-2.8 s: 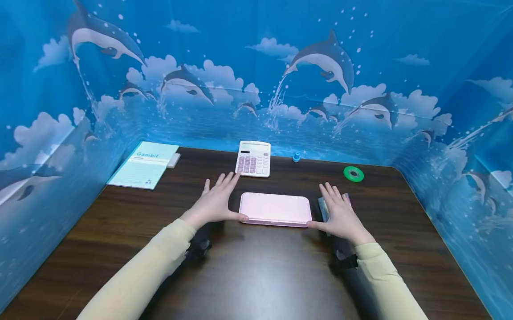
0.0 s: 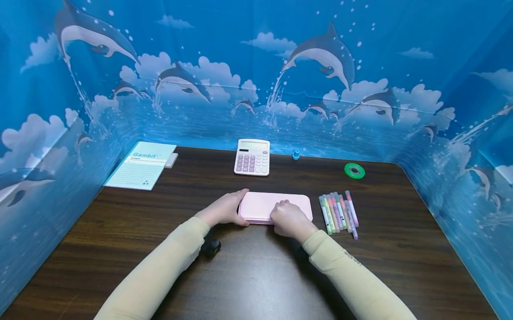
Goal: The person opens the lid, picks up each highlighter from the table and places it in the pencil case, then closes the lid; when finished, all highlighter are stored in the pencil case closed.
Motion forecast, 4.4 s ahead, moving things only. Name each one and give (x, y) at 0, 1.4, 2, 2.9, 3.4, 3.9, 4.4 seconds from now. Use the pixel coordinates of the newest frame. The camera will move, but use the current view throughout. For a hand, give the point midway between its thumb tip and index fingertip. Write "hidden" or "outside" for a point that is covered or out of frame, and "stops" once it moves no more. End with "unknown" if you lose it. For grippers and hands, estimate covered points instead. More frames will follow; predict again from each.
right hand: (274, 220) (273, 218) (280, 194) (300, 178) (304, 173) (325, 187) (351, 206)

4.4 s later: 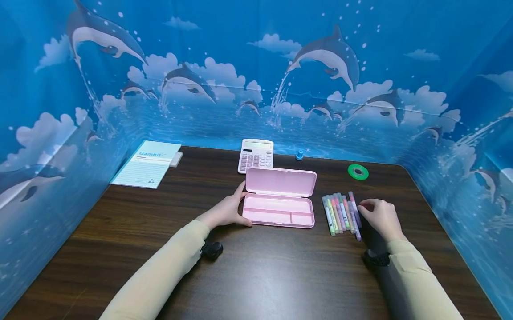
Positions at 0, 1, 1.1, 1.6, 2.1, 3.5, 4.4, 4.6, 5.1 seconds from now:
pale pink highlighter: (355, 209) (359, 211) (359, 210) (361, 206) (344, 201) (283, 202) stops
right hand: (355, 206) (355, 215) (356, 215) (360, 213) (343, 206) (281, 202) (328, 204) (337, 207) (348, 215)

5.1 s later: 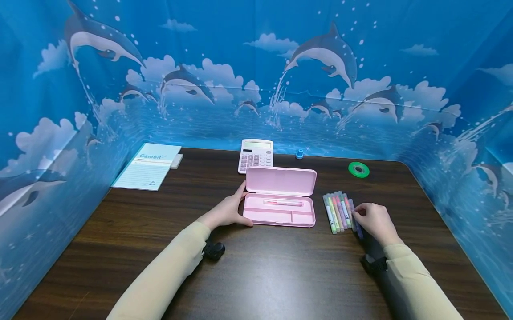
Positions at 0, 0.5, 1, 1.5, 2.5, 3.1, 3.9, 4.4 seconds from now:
purple highlighter: (357, 219) (359, 219) (361, 214) (357, 208) (317, 201) (287, 204) stops
right hand: (349, 214) (354, 217) (358, 217) (353, 211) (313, 204) (283, 206) (285, 205) (312, 203)

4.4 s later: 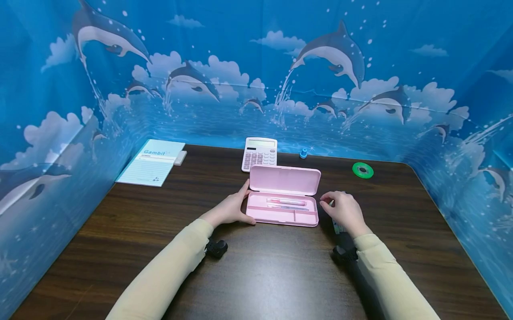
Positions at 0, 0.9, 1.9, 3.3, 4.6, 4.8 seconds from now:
peach-brown highlighter: (354, 213) (354, 213) (360, 209) (312, 202) (289, 201) (289, 203)
right hand: (315, 202) (349, 212) (359, 215) (313, 206) (298, 200) (308, 200)

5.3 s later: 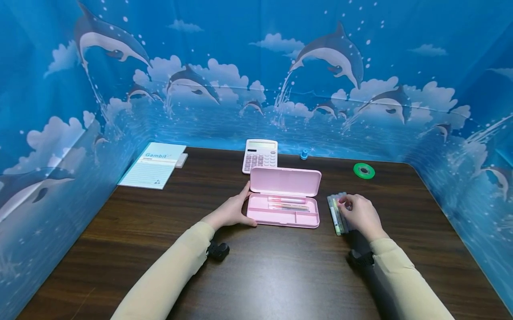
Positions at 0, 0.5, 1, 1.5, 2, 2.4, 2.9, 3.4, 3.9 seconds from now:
gray-green and white highlighter: (350, 211) (350, 211) (351, 211) (355, 208) (352, 206) (341, 203) (323, 202) (301, 200) (291, 201)
right hand: (335, 205) (347, 211) (347, 213) (354, 215) (353, 213) (341, 208) (322, 205) (300, 203) (286, 203)

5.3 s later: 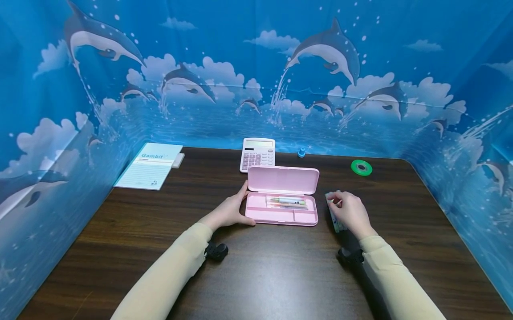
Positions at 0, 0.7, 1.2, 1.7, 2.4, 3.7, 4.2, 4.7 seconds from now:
bright pink highlighter: hidden (343, 209) (347, 209) (349, 205) (333, 201) (280, 209) (269, 213) (269, 217)
right hand: (324, 202) (340, 208) (344, 211) (348, 213) (334, 206) (275, 211) (268, 212) (280, 209)

